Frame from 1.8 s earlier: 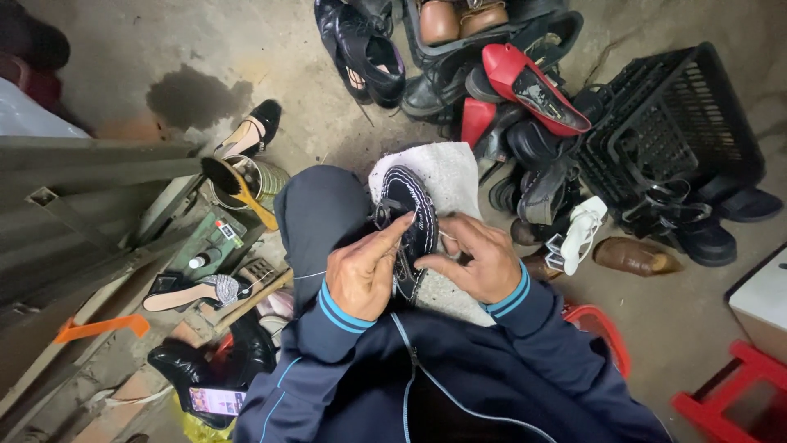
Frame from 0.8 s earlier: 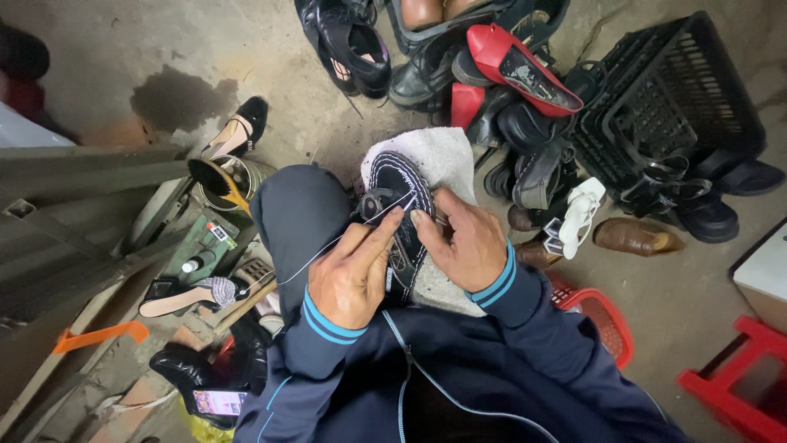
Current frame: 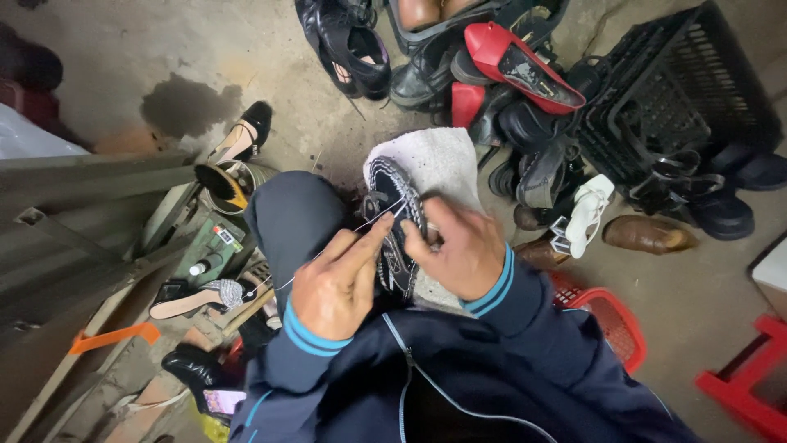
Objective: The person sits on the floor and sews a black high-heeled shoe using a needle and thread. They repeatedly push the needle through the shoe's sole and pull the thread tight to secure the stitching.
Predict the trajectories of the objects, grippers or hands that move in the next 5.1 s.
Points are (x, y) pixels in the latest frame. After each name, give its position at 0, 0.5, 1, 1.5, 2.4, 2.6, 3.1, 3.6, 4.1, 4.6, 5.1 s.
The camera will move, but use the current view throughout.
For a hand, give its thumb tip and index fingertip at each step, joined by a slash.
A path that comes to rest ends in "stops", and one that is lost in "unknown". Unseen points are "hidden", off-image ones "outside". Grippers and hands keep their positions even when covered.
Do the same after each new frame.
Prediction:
black shoe with white stitching: (397, 228) (368, 224) (368, 231) (362, 243) (364, 243) (356, 241) (361, 242) (366, 241) (369, 234) (375, 231) (376, 233)
sewing awl needle: (395, 213) (355, 211) (357, 212) (334, 219) (343, 219) (324, 224) (300, 252) (315, 243) (331, 233) (349, 223) (340, 261)
white thread: (369, 223) (342, 242) (341, 246) (355, 208) (362, 214) (353, 216) (326, 235) (337, 246) (345, 225) (354, 215) (351, 227)
left hand: (367, 249)/(392, 223) (315, 234)/(353, 215) (324, 228)/(356, 212) (315, 236)/(332, 218) (343, 234)/(337, 217) (337, 234)/(319, 229) (317, 262)/(291, 271) (309, 248)/(307, 258) (333, 244)/(340, 264) (343, 223)/(333, 242) (337, 270)/(332, 276)
right hand: (403, 222)/(431, 229) (367, 224)/(380, 218) (360, 232)/(376, 216) (441, 191)/(440, 179) (381, 221)/(358, 195) (371, 224)/(350, 191) (388, 256)/(376, 264) (452, 304)/(423, 306) (354, 248)/(366, 208) (377, 238)/(395, 223) (380, 237)/(397, 228)

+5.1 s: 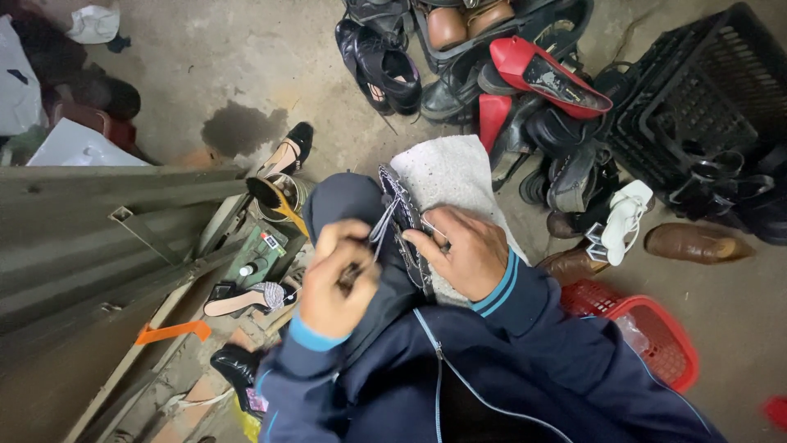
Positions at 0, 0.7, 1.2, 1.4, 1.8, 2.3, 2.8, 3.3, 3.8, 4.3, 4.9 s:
sewing awl needle: (374, 252) (375, 233) (375, 221) (375, 220) (374, 219) (374, 221) (377, 224) (374, 227) (375, 229) (375, 218) (383, 222)
white thread: (384, 221) (365, 228) (398, 199) (399, 197) (406, 199) (400, 201) (395, 208) stops
left hand: (372, 260)/(367, 265) (279, 294)/(270, 282) (384, 227)/(375, 202) (374, 223)/(385, 211) (373, 222)/(384, 206) (377, 223)/(388, 209) (379, 224)/(390, 208) (380, 225)/(391, 210) (384, 227)/(387, 212) (360, 224)/(372, 205) (369, 235)/(377, 206)
right hand: (411, 231)/(426, 223) (431, 221)/(464, 228) (515, 188)/(528, 199) (428, 208)/(433, 186) (437, 199)/(442, 211) (463, 216)/(444, 205) (406, 244)/(409, 198) (403, 244)/(408, 213) (401, 235)/(407, 206) (415, 230)/(421, 207) (416, 229)/(420, 204)

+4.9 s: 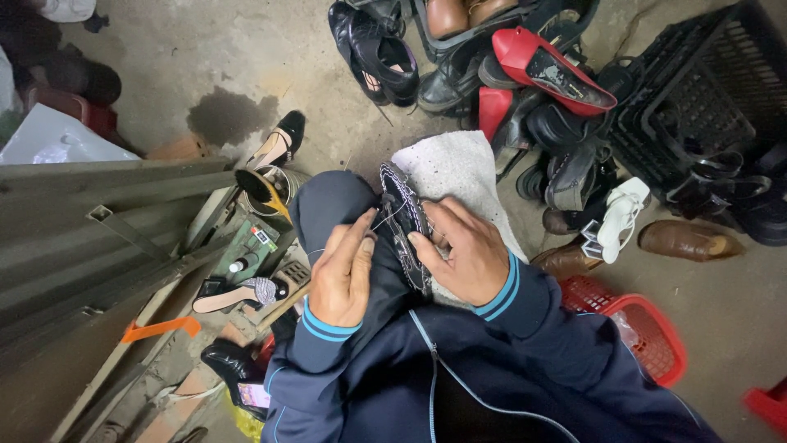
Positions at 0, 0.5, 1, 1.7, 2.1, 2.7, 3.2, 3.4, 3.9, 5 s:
black shoe with white stitching: (406, 228) (406, 227) (406, 228) (407, 227) (407, 227) (406, 228) (405, 228) (406, 228) (405, 229) (386, 240)
sewing awl needle: (379, 226) (390, 219) (400, 217) (403, 220) (403, 221) (396, 218) (401, 214) (402, 214) (401, 214) (371, 191)
white thread: (389, 215) (328, 248) (365, 231) (369, 230) (369, 229) (366, 227) (365, 225) (366, 225) (367, 225) (378, 186)
left hand: (364, 240)/(373, 210) (383, 244)/(389, 213) (389, 251)/(397, 223) (390, 254)/(397, 224) (386, 256)/(396, 228) (378, 250)/(387, 227) (384, 245)/(395, 223) (384, 244)/(395, 222) (381, 244)/(395, 222) (342, 220)/(367, 201)
right hand: (413, 233)/(418, 207) (413, 234)/(418, 208) (414, 233)/(420, 208) (414, 233)/(420, 207) (414, 231)/(419, 205) (416, 224)/(421, 200) (415, 225)/(421, 200) (416, 226)/(421, 200) (414, 226)/(421, 201) (379, 235)/(385, 198)

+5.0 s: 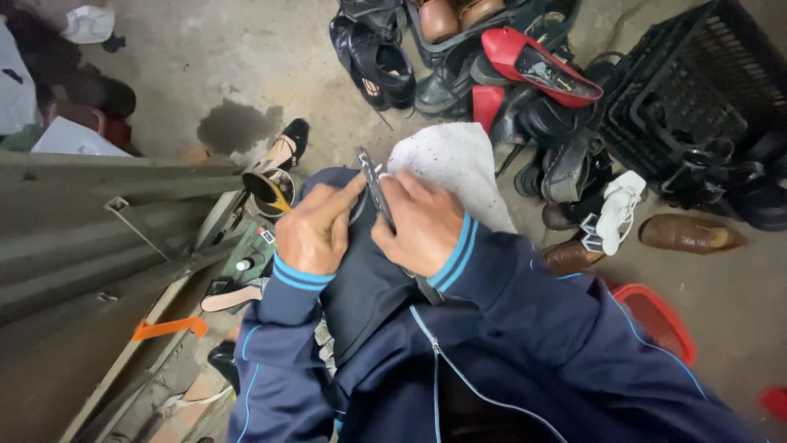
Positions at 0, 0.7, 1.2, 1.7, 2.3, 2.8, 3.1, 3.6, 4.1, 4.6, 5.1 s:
black shoe with white stitching: (387, 221) (397, 244) (398, 240) (392, 245) (396, 236) (398, 241) (395, 245) (397, 237) (393, 238) (392, 239) (405, 235)
sewing awl needle: (373, 174) (356, 211) hidden hidden (352, 197) (371, 183) (364, 188) (346, 215) (336, 218) (340, 210) (355, 207)
white thread: (379, 171) (427, 173) (381, 188) (367, 190) (370, 187) (377, 179) (371, 182) (372, 187) (348, 200) (349, 197) (358, 197)
left hand: (346, 202)/(369, 183) (352, 209)/(357, 204) (354, 217)/(349, 200) (360, 217)/(351, 198) (349, 198)/(349, 207) (358, 194)/(356, 204) (356, 197)/(354, 205) (359, 223)/(330, 233) (329, 229)/(327, 251) (340, 217)/(341, 206) (355, 222)/(352, 207)
right hand: (381, 218)/(386, 184) (521, 158)/(530, 139) (401, 205)/(391, 210) (384, 205)/(368, 183) (384, 202)/(370, 198) (396, 184)/(382, 156) (388, 186)/(360, 158) (390, 184)/(367, 144) (423, 225)/(430, 233) (381, 242)/(383, 194) (404, 218)/(399, 180)

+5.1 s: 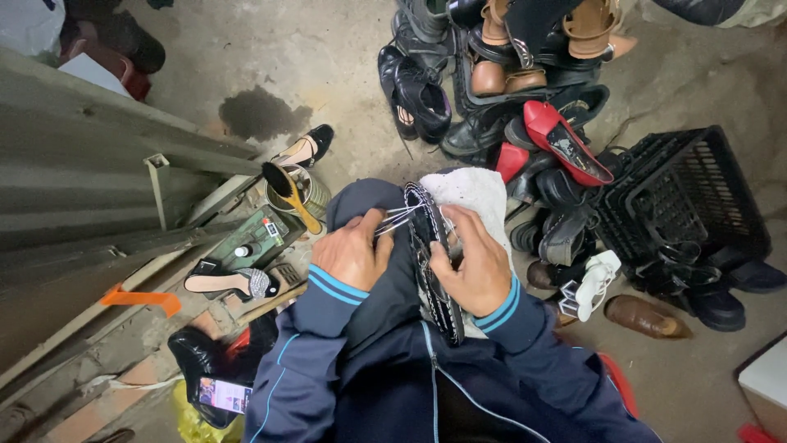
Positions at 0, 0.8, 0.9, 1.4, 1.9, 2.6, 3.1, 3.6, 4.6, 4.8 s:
sewing awl needle: (390, 224) (392, 220) (405, 227) (362, 288) (240, 308) (388, 222) (390, 223) (393, 225) (402, 213) (394, 208)
white thread: (397, 215) (403, 213) (412, 216) (392, 245) (388, 228) (425, 207) (433, 212) (418, 210) (413, 205) (412, 203)
left hand: (388, 238)/(385, 223) (390, 216)/(387, 211) (391, 226)/(399, 224) (355, 298)/(361, 298) (241, 315)/(232, 306) (389, 225)/(399, 214) (396, 220)/(405, 211) (399, 222)/(407, 212) (409, 210)/(412, 208) (397, 206)/(401, 205)
right hand: (438, 245)/(443, 210) (439, 242)/(444, 215) (438, 243)/(444, 215) (439, 245)/(446, 216) (528, 209)/(530, 208) (455, 208)/(455, 207) (465, 222)/(477, 235) (451, 231)/(461, 244) (424, 233)/(437, 202) (429, 230)/(440, 199)

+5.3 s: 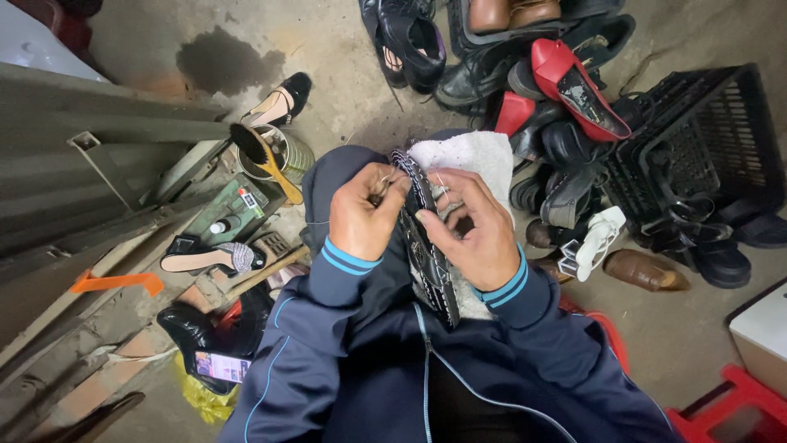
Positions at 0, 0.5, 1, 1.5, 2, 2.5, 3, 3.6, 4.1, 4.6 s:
sewing awl needle: (386, 185) (395, 187) (403, 187) (404, 187) (403, 187) (403, 189) (400, 186) (353, 186) (367, 216) (359, 209)
white thread: (401, 178) (404, 180) (441, 186) (441, 187) (441, 188) (438, 189) (407, 182) (385, 190) (408, 185) (397, 186)
left hand: (399, 183)/(399, 178) (379, 198)/(388, 179) (388, 207)/(398, 184) (390, 210)/(401, 188) (390, 207)/(400, 187) (399, 204)/(406, 186) (400, 197)/(408, 187) (361, 206)/(366, 189) (383, 219)/(395, 212) (379, 215)/(390, 207)
right hand: (421, 211)/(432, 177) (426, 207)/(434, 176) (429, 207)/(436, 179) (429, 205)/(435, 179) (429, 206)/(436, 179) (426, 205)/(432, 178) (428, 199)/(433, 180) (416, 197)/(425, 176) (464, 207)/(476, 220) (588, 180)/(567, 220)

